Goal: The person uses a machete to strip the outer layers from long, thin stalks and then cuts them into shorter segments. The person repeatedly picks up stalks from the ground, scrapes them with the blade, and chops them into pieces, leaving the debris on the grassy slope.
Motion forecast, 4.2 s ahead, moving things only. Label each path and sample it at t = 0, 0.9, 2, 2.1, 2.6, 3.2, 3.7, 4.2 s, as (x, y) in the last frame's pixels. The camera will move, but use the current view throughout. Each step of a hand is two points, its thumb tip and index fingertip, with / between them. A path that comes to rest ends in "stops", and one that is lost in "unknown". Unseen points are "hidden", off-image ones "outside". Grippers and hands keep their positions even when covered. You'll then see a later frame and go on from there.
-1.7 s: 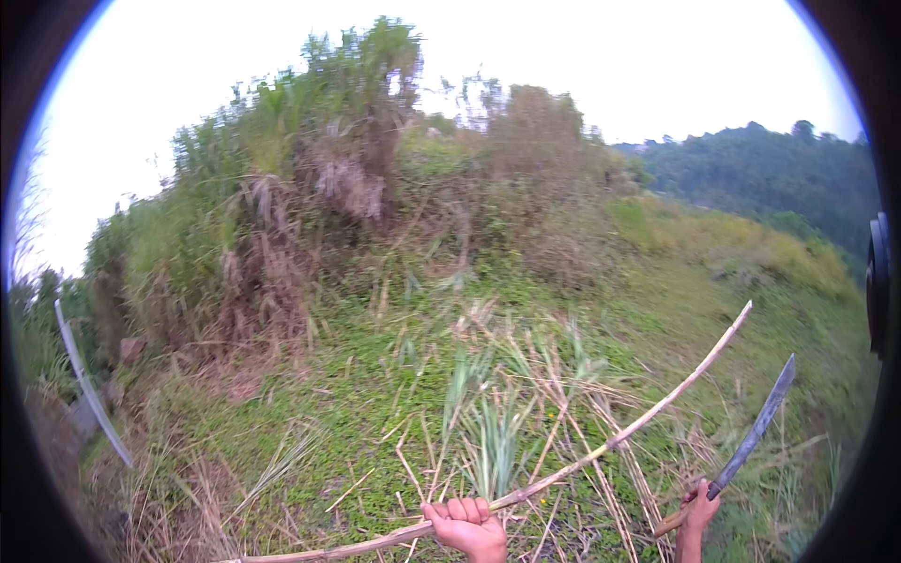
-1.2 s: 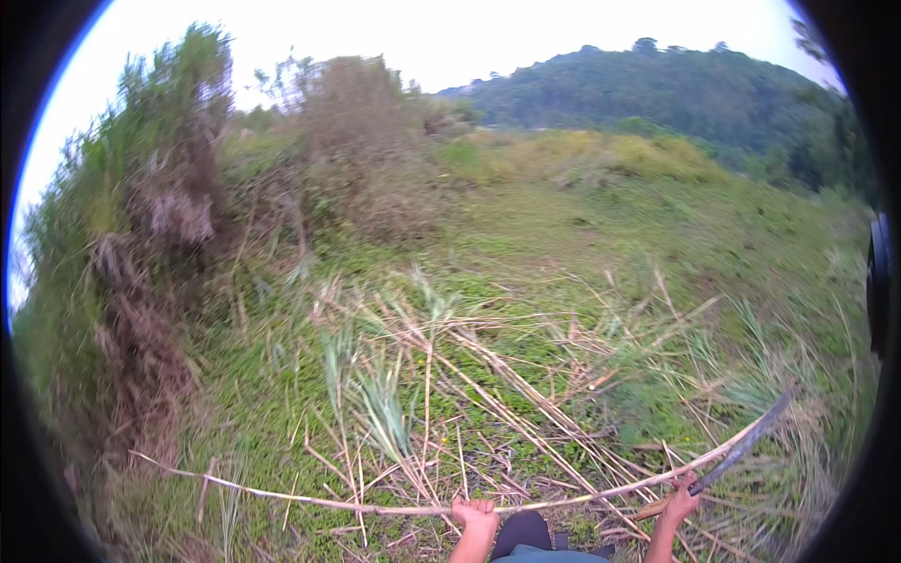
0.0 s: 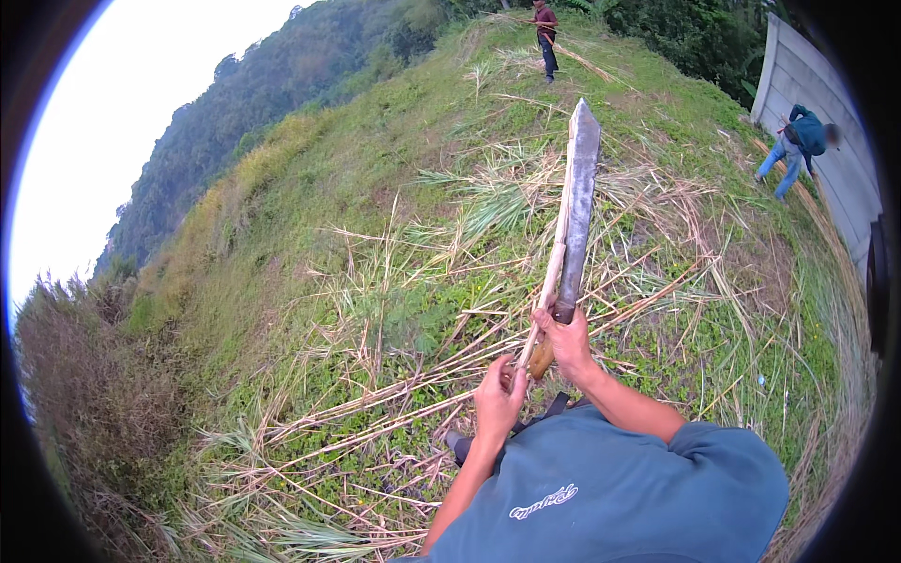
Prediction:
machete with wooden handle: (576, 246) (613, 198) (596, 216) (598, 214) (595, 238) (606, 247) (636, 164) (660, 175)
long thin cane stalk: (510, 394) (569, 322) (562, 335) (564, 330) (557, 356) (545, 344) (569, 331) (588, 301)
left hand: (524, 375)/(511, 361) (583, 304)/(573, 298) (566, 312)/(573, 332) (566, 314)/(573, 334) (554, 343)/(565, 357) (566, 329)/(554, 328) (573, 308)/(575, 334) (603, 287)/(594, 287)
right hand: (537, 311)/(543, 305) (598, 248)/(591, 247) (562, 258)/(545, 263) (554, 266)/(537, 271) (580, 297)/(571, 299) (585, 277)/(584, 287) (609, 200)/(597, 203) (615, 219)/(608, 227)

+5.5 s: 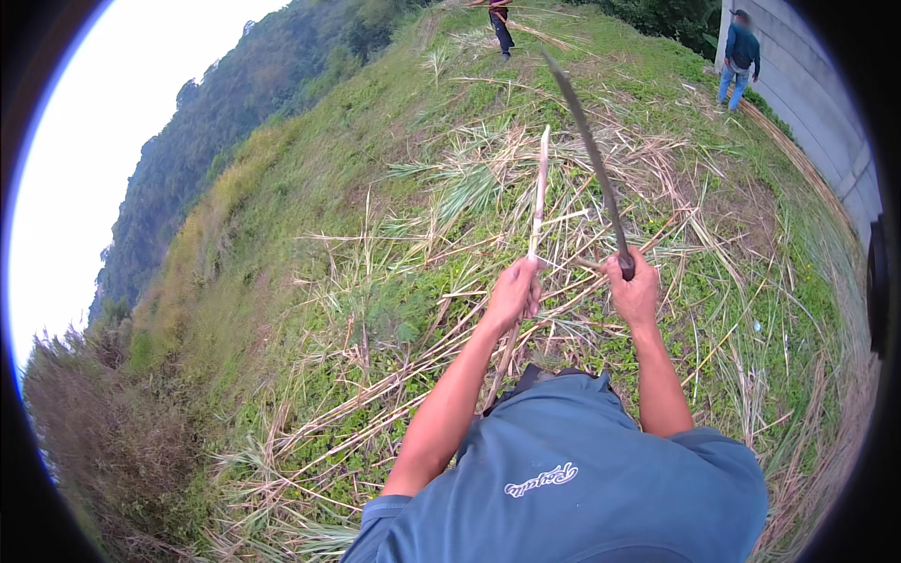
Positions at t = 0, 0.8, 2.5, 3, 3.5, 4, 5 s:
machete with wooden handle: (602, 180) (405, 379) (513, 196) (528, 205) (534, 201) (535, 207) (540, 202)
long thin cane stalk: (510, 345) (469, 316) (496, 317) (494, 328) (506, 343) (494, 368) (494, 390)
left hand: (535, 260)/(540, 272) (475, 337)/(473, 339) (494, 302)/(491, 308) (484, 321)/(486, 318) (490, 315)/(505, 325) (497, 378)/(490, 374) (493, 367)/(512, 376)
right hand: (611, 258)/(614, 261) (470, 336)/(479, 328) (492, 262)/(503, 263) (510, 258)/(509, 261) (515, 262)/(510, 264) (519, 242)/(510, 249) (537, 233)/(521, 241)

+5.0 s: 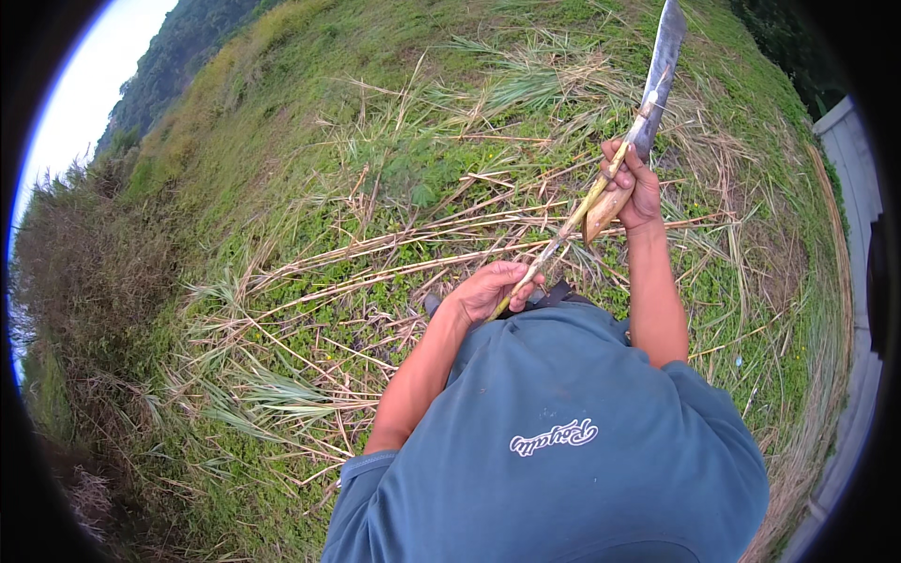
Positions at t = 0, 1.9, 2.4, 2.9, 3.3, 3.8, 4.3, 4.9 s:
machete with wooden handle: (649, 120) (674, 106) (655, 113) (638, 111) (644, 125) (648, 133) (651, 123) (650, 95)
long thin cane stalk: (518, 289) (524, 267) (551, 237) (553, 252) (556, 236) (541, 262) (537, 254) (518, 226)
left hand: (524, 263)/(540, 281) (431, 280)/(447, 284) (569, 228)/(558, 218) (560, 235)/(565, 273) (574, 228)/(572, 234) (464, 229)/(456, 239) (457, 247)/(471, 264) (455, 316)/(453, 319)
right hand: (632, 147)/(610, 146) (647, 116)/(633, 104) (636, 126)/(620, 117) (625, 133)/(606, 126) (622, 142)/(606, 135) (630, 145)/(616, 138) (625, 137)/(614, 129) (620, 100)/(609, 98)

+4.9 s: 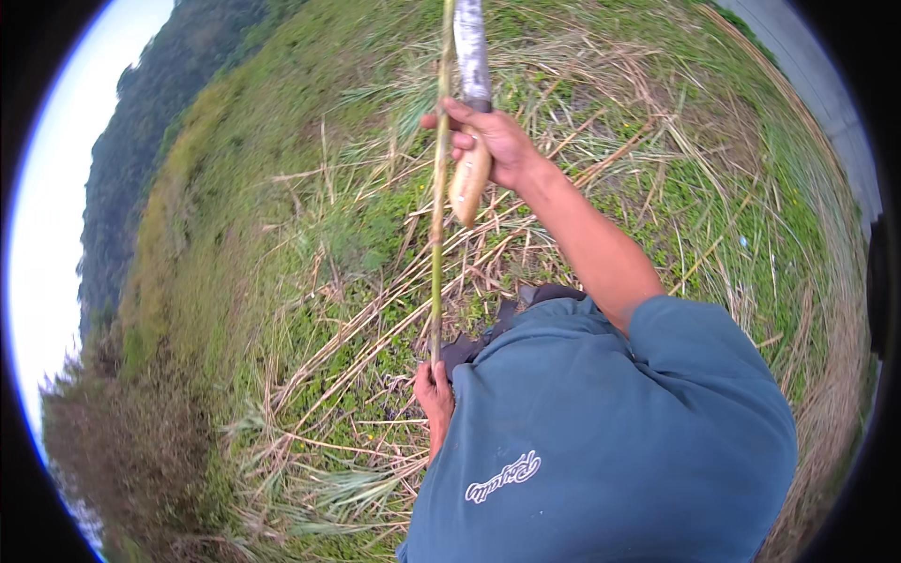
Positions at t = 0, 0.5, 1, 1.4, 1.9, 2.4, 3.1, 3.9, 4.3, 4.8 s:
machete with wooden handle: (476, 77) (462, 117) (496, 32) (454, 48) (518, 34) outside (481, 23) (517, 52) (537, 30) (573, 17)
long thin cane stalk: (436, 267) (446, 296) (446, 281) (429, 306) (467, 308) (459, 302) (451, 311) (482, 205) (498, 214) (527, 205)
left hand: (438, 365)/(439, 367) (455, 308)/(461, 315) (448, 371)/(448, 379) (430, 336)/(451, 345) (434, 307)/(439, 311) (458, 420)/(459, 429) (449, 343)/(442, 350) (440, 355)/(436, 370) (455, 389)/(470, 408) (457, 404)/(462, 414)
right hand: (449, 104)/(441, 106) (439, 149)/(431, 155) (466, 48)/(449, 48) (444, 46)/(420, 53) (511, 44)/(483, 45) outside (480, 32)/(465, 44) (501, 75)/(499, 80) (534, 53)/(526, 60) (568, 38)/(554, 40)

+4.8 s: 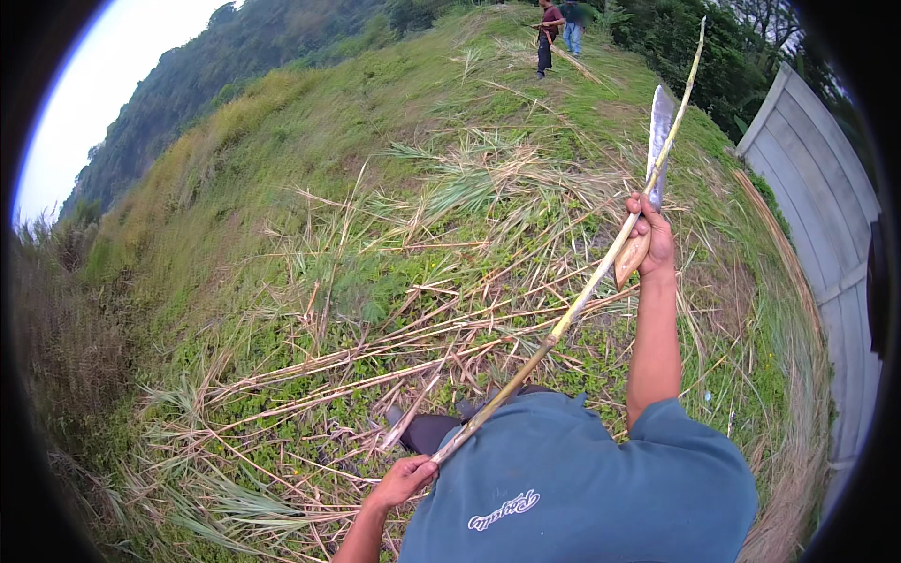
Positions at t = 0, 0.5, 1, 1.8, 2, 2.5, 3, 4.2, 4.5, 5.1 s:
machete with wooden handle: (656, 183) (660, 190) (678, 199) (666, 175) (663, 166) (659, 162) (690, 182) (699, 171) (717, 168) (764, 248)
long thin cane stalk: (570, 317) (573, 315) (586, 346) (535, 371) (525, 362) (520, 351) (545, 362) (485, 399) (498, 397) (557, 386)
left hand: (434, 465)/(433, 476) (430, 463)/(436, 468) (431, 468)/(435, 473) (449, 475)/(422, 453) (429, 469)/(416, 462) (427, 470)/(415, 477) (450, 459)/(443, 445) (337, 494)/(339, 499) (343, 495)/(355, 501) (349, 509)/(331, 522)
right hand: (646, 198)/(635, 196) (651, 205)/(641, 203) (677, 221)/(671, 224) (669, 166)/(664, 169) (658, 153)/(652, 157) (649, 164)/(645, 166) (679, 185)/(672, 188) (693, 173)/(684, 173) (712, 178)/(704, 173) unknown

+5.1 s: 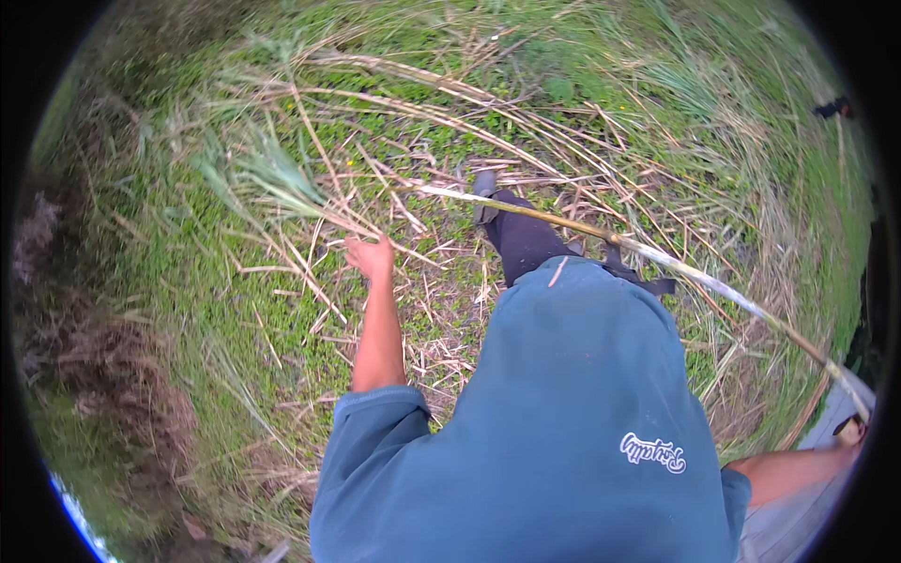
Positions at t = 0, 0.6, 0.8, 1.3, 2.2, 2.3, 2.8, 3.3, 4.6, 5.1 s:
machete with wooden handle: (819, 453) (751, 537) (682, 555) outside (544, 511) (523, 503) (536, 521) (529, 542) (461, 517) (462, 560)
long thin cane stalk: (686, 329) (735, 387) (696, 412) (588, 502) (775, 473) (757, 483) (691, 467) (664, 440) (701, 471) outside
left hand: (383, 240)/(354, 240) (514, 180)/(494, 182) (533, 134)/(513, 130) (533, 173)/(529, 168) (757, 467)/(758, 456) (748, 490)/(750, 478) (682, 474)/(675, 475) (639, 458)/(637, 460) (705, 475)/(697, 474) outside

